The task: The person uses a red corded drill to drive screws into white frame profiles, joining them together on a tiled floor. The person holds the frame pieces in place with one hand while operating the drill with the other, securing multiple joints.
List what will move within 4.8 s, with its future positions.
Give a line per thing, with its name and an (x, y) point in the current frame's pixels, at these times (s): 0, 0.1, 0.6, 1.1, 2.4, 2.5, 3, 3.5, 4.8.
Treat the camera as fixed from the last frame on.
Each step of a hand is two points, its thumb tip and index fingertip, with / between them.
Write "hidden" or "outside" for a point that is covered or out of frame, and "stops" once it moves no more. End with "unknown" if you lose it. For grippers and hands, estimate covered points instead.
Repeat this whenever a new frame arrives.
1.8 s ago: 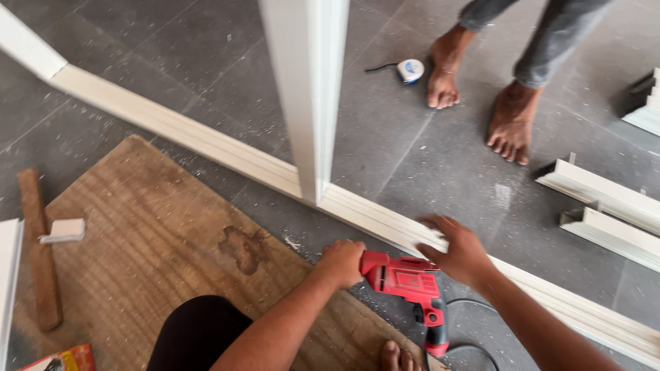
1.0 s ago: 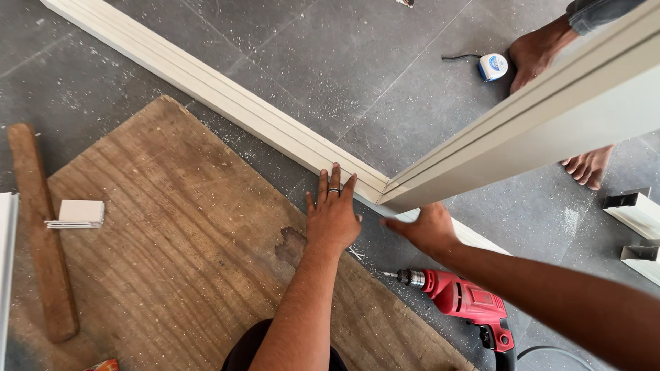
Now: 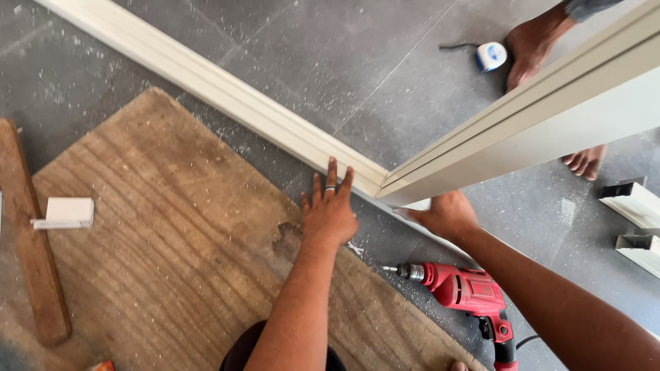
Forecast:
red corded drill: (466, 292) (466, 292) (466, 292) (452, 277) (275, 135) (264, 111) (219, 28) (262, 89) (318, 173)
red and yellow cardboard screw box: (101, 367) (101, 367) (101, 367) outside (102, 202) (106, 200) (89, 192) stops
left hand: (347, 216)/(350, 167) (352, 216)/(350, 167) (316, 219)/(291, 180) outside/(133, 354) (142, 245)/(70, 222) (146, 247)/(78, 226) (153, 276)/(102, 259) (113, 263)/(110, 263) (148, 176)/(154, 169)
right hand: (405, 212)/(417, 182) (445, 210)/(452, 199) (486, 246)/(504, 260) (465, 237)/(461, 272) (326, 128)/(293, 164) (319, 112)/(284, 145) (296, 61)/(267, 106) (319, 107)/(297, 146) (355, 181)/(324, 203)

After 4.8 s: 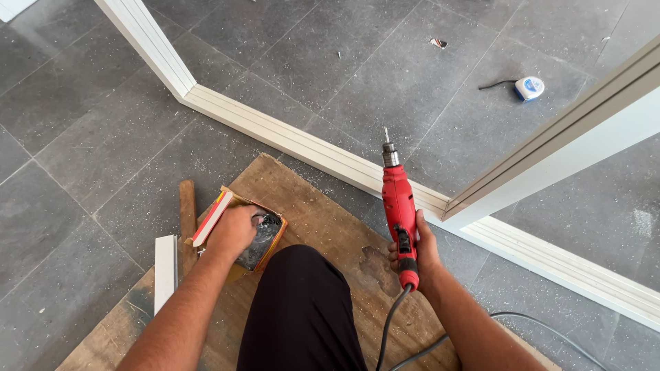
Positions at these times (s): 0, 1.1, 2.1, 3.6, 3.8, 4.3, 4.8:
red corded drill: (399, 206) (395, 281) (389, 250) (373, 145) (364, 145) (354, 141) (340, 137)
left hand: (260, 220)/(263, 215) (435, 165)/(435, 164) (271, 228)/(257, 224) (360, 186)/(363, 184) (350, 182)/(357, 179) (353, 180)/(355, 166) (341, 178)/(339, 164)
right hand: (423, 211)/(397, 232) (394, 278)/(414, 289) (410, 246)/(394, 260) (368, 150)/(363, 133) (358, 168)/(357, 148) (447, 187)/(457, 187) (450, 155)/(447, 152)

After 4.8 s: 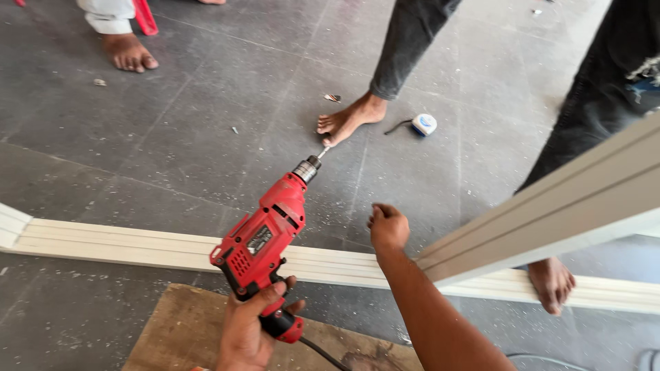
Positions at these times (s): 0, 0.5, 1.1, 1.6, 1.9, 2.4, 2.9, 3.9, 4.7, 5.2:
red corded drill: (262, 235) (275, 237) (284, 244) (282, 243) (262, 241) (272, 251) (290, 257) (291, 258) (292, 259) (296, 260)
small metal screw: hidden hidden (366, 169) (347, 160) (336, 153) (356, 166) (379, 179) (379, 183) (380, 184) (383, 188)
left hand: (279, 286)/(270, 264) (288, 293)/(278, 265) (291, 298)/(284, 273) (286, 291)/(284, 266) (272, 293)/(272, 265) (281, 305)/(281, 276) (296, 309)/(294, 282) (295, 314)/(294, 284) stops
right hand: (376, 207)/(372, 204) (383, 154)/(377, 148) (375, 170)/(365, 169) (365, 192)/(359, 191) (423, 342)/(426, 340) (409, 300)/(408, 283) (408, 298)/(413, 281) (411, 304)/(410, 286) (421, 305)/(419, 288) (430, 260)/(425, 258)

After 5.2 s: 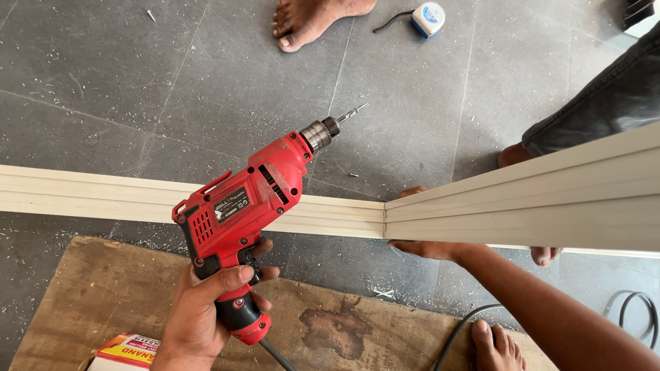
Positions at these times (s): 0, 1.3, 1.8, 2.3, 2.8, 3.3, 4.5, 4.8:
red corded drill: (243, 202) (252, 202) (252, 201) (250, 205) (254, 209) (251, 223) (268, 228) (268, 229)
small metal screw: (362, 106) (362, 118) (364, 120) (360, 124) (365, 126) (364, 167) (386, 229) (384, 229)
left hand: (245, 272)/(247, 231) (253, 271)/(255, 232) (251, 270)/(254, 232) (252, 270)/(254, 231) (255, 274)/(257, 237) (235, 285)/(246, 256) (223, 272)/(246, 248) (231, 266)/(247, 245)
right hand: (414, 194)/(408, 192) (386, 237)/(389, 213) (385, 238)/(390, 209) (421, 197)/(393, 198) (383, 241)/(389, 211) (381, 232)/(404, 220) (382, 241)/(400, 219) (382, 242)/(400, 217)

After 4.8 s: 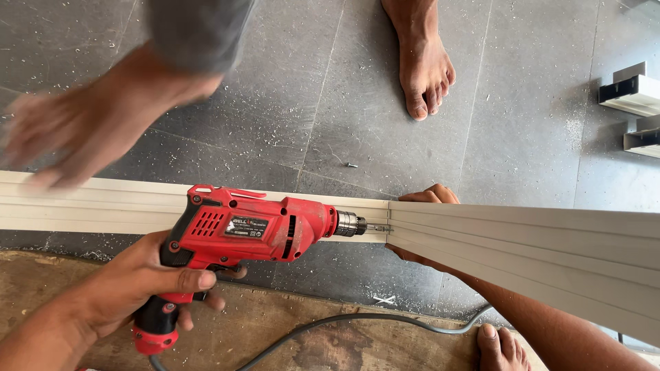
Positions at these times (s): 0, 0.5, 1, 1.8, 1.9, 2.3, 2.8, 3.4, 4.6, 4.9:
red corded drill: (251, 229) (255, 222) (255, 223) (253, 233) (253, 231) (253, 233) (254, 233) (263, 228) (189, 230) (208, 221)
left hand: (206, 279)/(226, 247) (201, 270)/(229, 227) (207, 255)/(232, 228) (205, 273)/(228, 258) (207, 272)/(225, 253) (207, 274)/(227, 254) (208, 274)/(231, 260) (219, 265)/(239, 254) (166, 316)/(205, 244) (184, 309)/(224, 233)
right hand: (381, 238)/(403, 210) (382, 239)/(404, 206) (383, 240)/(404, 203) (385, 241)/(405, 205) (385, 243)/(404, 205) (384, 239)/(404, 207) (381, 239)/(404, 204) (377, 235)/(400, 205) (384, 147)/(384, 140) (551, 201)/(544, 194)

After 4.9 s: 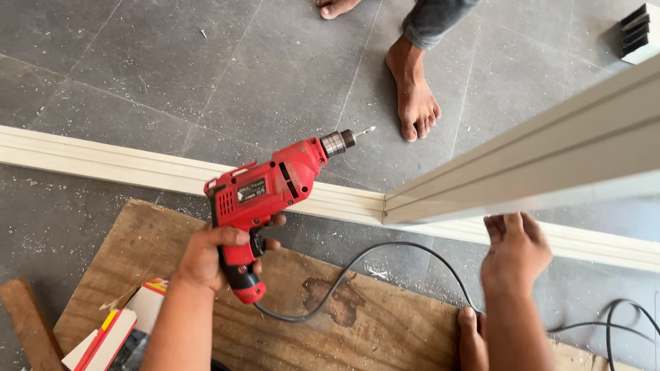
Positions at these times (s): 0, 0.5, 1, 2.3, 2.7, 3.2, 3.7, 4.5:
red corded drill: (260, 190) (224, 204) (212, 199) (234, 200) (251, 200) (268, 204) (276, 203) (290, 193)
small metal screw: hidden hidden (338, 136) (350, 149) (364, 150) (372, 160) (376, 185) (381, 198)
left hand: (240, 238)/(267, 204) (197, 252)/(229, 208) (187, 248)/(219, 205) (208, 245)/(237, 204) (227, 239)/(252, 205) (244, 239)/(264, 208) (245, 232)/(271, 213) (252, 211)/(281, 202)
right hand: (514, 204)/(511, 200) (361, 199)/(364, 187) (355, 133)/(349, 132) (414, 255)/(446, 230) (398, 239)/(390, 195) (438, 185)/(424, 190) (441, 198)/(427, 199) (505, 167)/(435, 205)

